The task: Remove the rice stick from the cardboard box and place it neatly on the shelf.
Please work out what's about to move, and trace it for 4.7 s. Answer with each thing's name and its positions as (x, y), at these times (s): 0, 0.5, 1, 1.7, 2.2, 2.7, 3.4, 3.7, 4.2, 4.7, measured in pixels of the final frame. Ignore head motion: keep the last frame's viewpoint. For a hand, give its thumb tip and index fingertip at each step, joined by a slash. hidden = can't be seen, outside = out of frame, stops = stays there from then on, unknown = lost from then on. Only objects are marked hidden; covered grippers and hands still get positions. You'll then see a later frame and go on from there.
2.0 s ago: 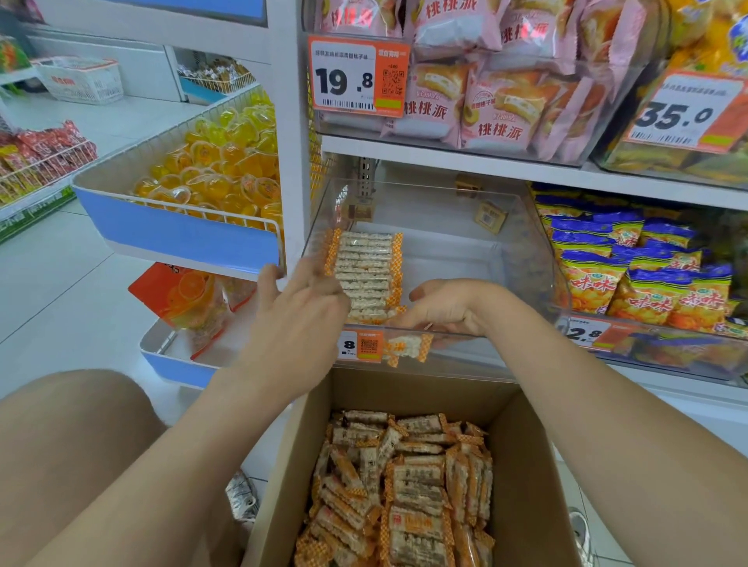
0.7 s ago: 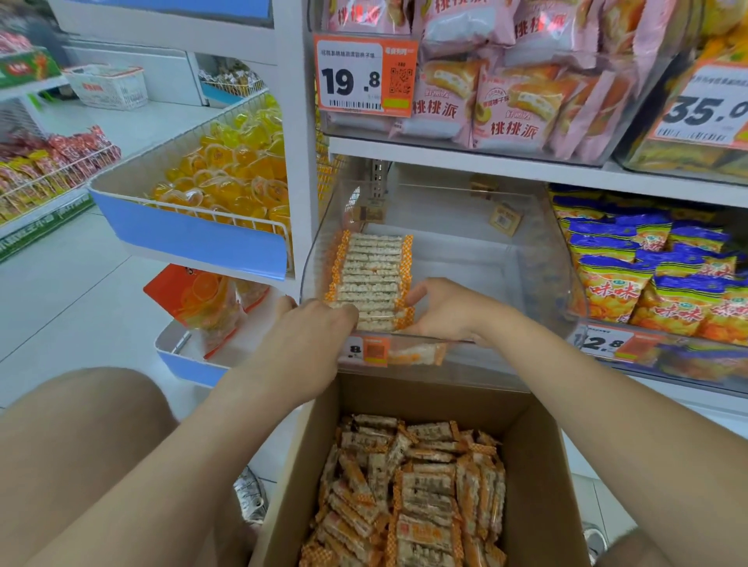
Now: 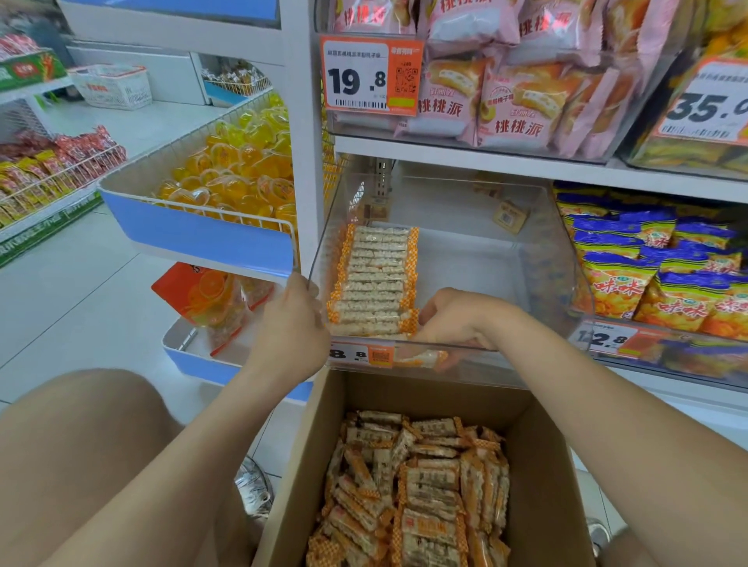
orange and white rice stick packet: (411, 357) (391, 345) (384, 344) stops
bunch of orange and white rice stick packets: hidden hidden hidden hidden hidden hidden (433, 529) (457, 497) (452, 458) (449, 358)
left hand: (310, 315)/(312, 294) (312, 301)/(319, 283) (312, 297)/(321, 284) (320, 280)/(327, 286) (350, 306)/(317, 270) (393, 513)/(399, 504) (397, 540)/(414, 512) (415, 555)/(409, 527) (426, 486)/(441, 443) (439, 364)/(452, 319)
right hand: (393, 359)/(419, 325) (395, 336)/(389, 322) (426, 291)/(429, 296) (407, 288)/(412, 308) (423, 294)/(413, 297) (456, 544)/(455, 542) (467, 551)/(467, 556) (480, 512)/(472, 493) (474, 455)/(458, 443) (470, 370)/(456, 344)

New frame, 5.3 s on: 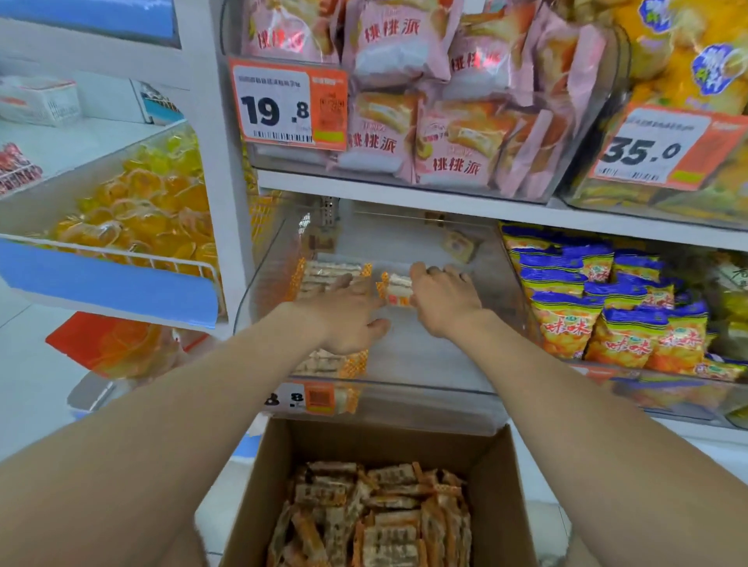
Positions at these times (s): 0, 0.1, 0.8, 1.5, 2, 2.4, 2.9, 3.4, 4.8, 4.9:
bunch of orange and white rice stick packets: hidden hidden hidden hidden hidden hidden (361, 552) (387, 513) (405, 305) (405, 308)
left hand: (387, 320)/(382, 297) (388, 310)/(376, 291) (362, 308)/(362, 272) (377, 319)/(381, 312) outside outside outside (365, 479)/(374, 491) (380, 339)/(378, 324) (387, 347)/(384, 327)
right hand: (422, 303)/(421, 274) (419, 300)/(414, 274) (406, 283)/(430, 262) (407, 303)/(403, 298) outside outside (404, 564)/(394, 554) (379, 528)/(387, 485) (423, 321)/(417, 286) (425, 318)/(421, 287)

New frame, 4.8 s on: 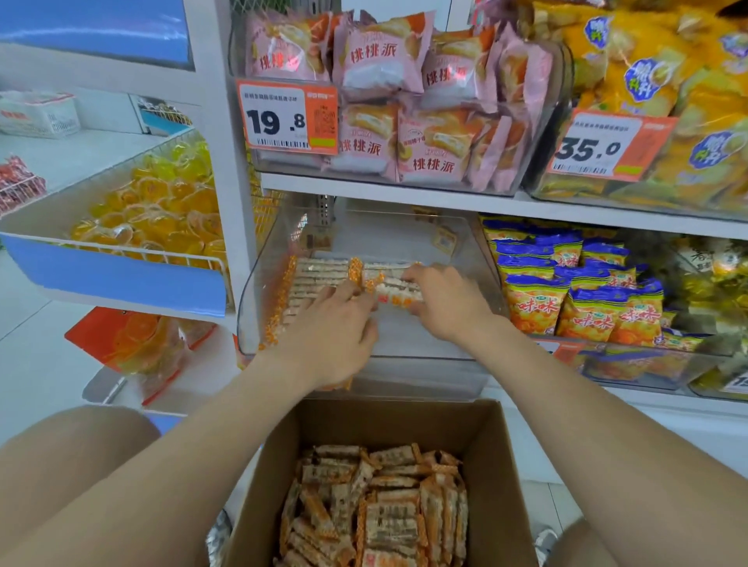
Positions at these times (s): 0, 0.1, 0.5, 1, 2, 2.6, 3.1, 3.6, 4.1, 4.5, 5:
bunch of orange and white rice stick packets: hidden hidden hidden hidden hidden hidden (389, 537) (395, 477) (396, 423) (405, 293) (392, 304)
left hand: (372, 319)/(371, 308) (379, 327)/(376, 312) (403, 377)/(400, 366) (403, 349)/(388, 348) (352, 540)/(355, 536) outside outside (383, 538)/(387, 444) (401, 453)/(406, 397) (374, 344)/(362, 341) (375, 342)/(363, 345)
right hand: (412, 306)/(406, 276) (414, 305)/(410, 277) (404, 304)/(401, 280) (400, 298)/(409, 271) (417, 548)/(418, 553) outside (402, 548)/(401, 523) (414, 484)/(401, 470) (411, 426)/(405, 415) (417, 305)/(420, 284) (404, 307)/(403, 284)

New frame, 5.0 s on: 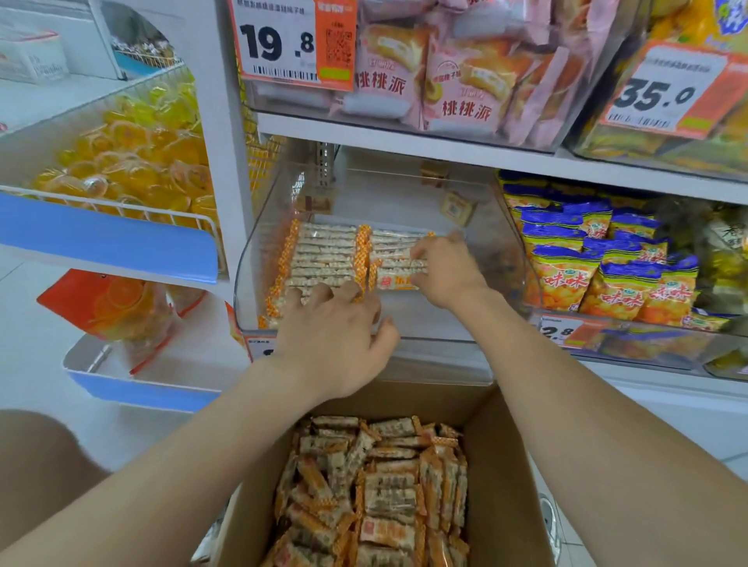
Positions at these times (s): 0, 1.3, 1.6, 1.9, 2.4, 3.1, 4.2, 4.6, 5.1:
bunch of orange and white rice stick packets: hidden hidden hidden hidden (369, 471) (379, 462) (405, 454) (420, 408) (423, 277)
left hand: (388, 315)/(371, 318) (342, 468)/(350, 460) (330, 481)/(349, 435) (329, 490)/(347, 459) (349, 483)/(355, 464) (358, 466)/(364, 425) (412, 473)/(407, 400) (433, 440)/(440, 345) (426, 264)/(427, 235)
right hand: (413, 278)/(412, 253) (419, 485)/(418, 472) (419, 462)/(404, 420) (407, 484)/(408, 449) (425, 491)/(406, 455) (392, 504)/(396, 454) (408, 460)/(412, 418) (430, 426)/(437, 353) (418, 305)/(421, 233)

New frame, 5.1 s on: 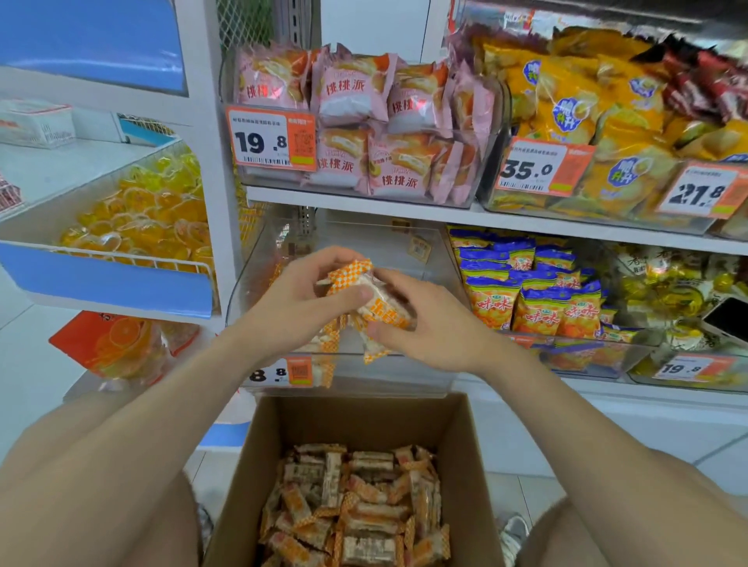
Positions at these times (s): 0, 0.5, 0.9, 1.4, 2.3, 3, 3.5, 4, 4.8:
bunch of orange and white rice stick packets: (370, 304) (365, 324) (369, 328) (373, 325) stops
bunch of orange and white rice stick packets: hidden hidden hidden hidden hidden hidden hidden (378, 514) (390, 472)
left hand: (368, 293)/(370, 272) (343, 323)/(355, 291) (350, 336)/(349, 318) (352, 343)/(358, 309) (353, 337)/(351, 291) (356, 464)/(349, 465) (359, 520)/(366, 502) (340, 551)/(353, 536) (370, 507)/(387, 460)
right hand: (366, 325)/(370, 271) (379, 347)/(374, 307) (372, 350)/(390, 301) (384, 342)/(404, 292) (378, 335)/(388, 297) (398, 479)/(406, 487) (426, 527)/(423, 530) (433, 547)/(427, 553) (420, 481)/(408, 466)

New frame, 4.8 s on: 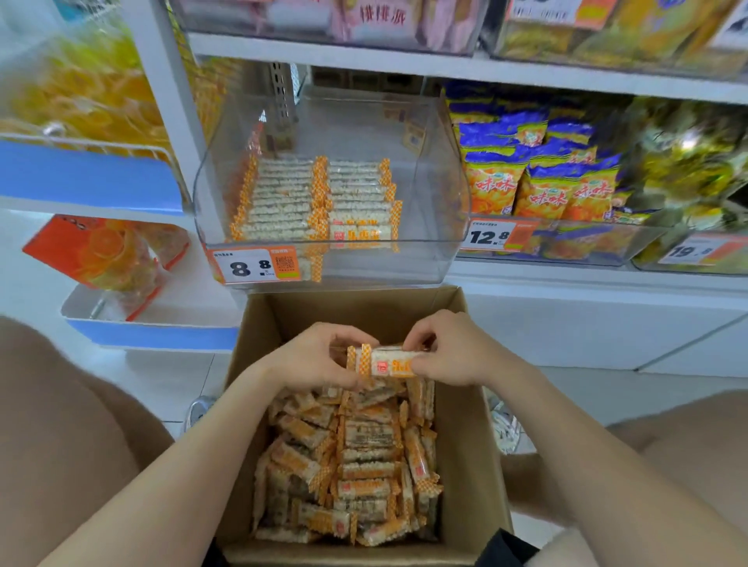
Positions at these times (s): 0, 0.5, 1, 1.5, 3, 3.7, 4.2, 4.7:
bunch of orange and white rice stick packets: (387, 362) (385, 256) (363, 239) stops
bunch of orange and white rice stick packets: hidden hidden hidden hidden hidden (355, 383) (367, 381) (357, 344)
left hand: (365, 386)/(380, 347) (364, 255)/(360, 209) (311, 219)/(326, 211) (312, 221)/(321, 215) (315, 375)/(322, 376) (335, 407)/(338, 380) (343, 383)/(331, 386) (359, 338)/(363, 318)
right hand: (412, 364)/(401, 351) (402, 274)/(390, 237) (373, 236)/(370, 222) (375, 240)/(382, 213) (389, 399)/(389, 397) (381, 402)/(368, 386) (390, 368)/(381, 356) (363, 348)/(362, 327)

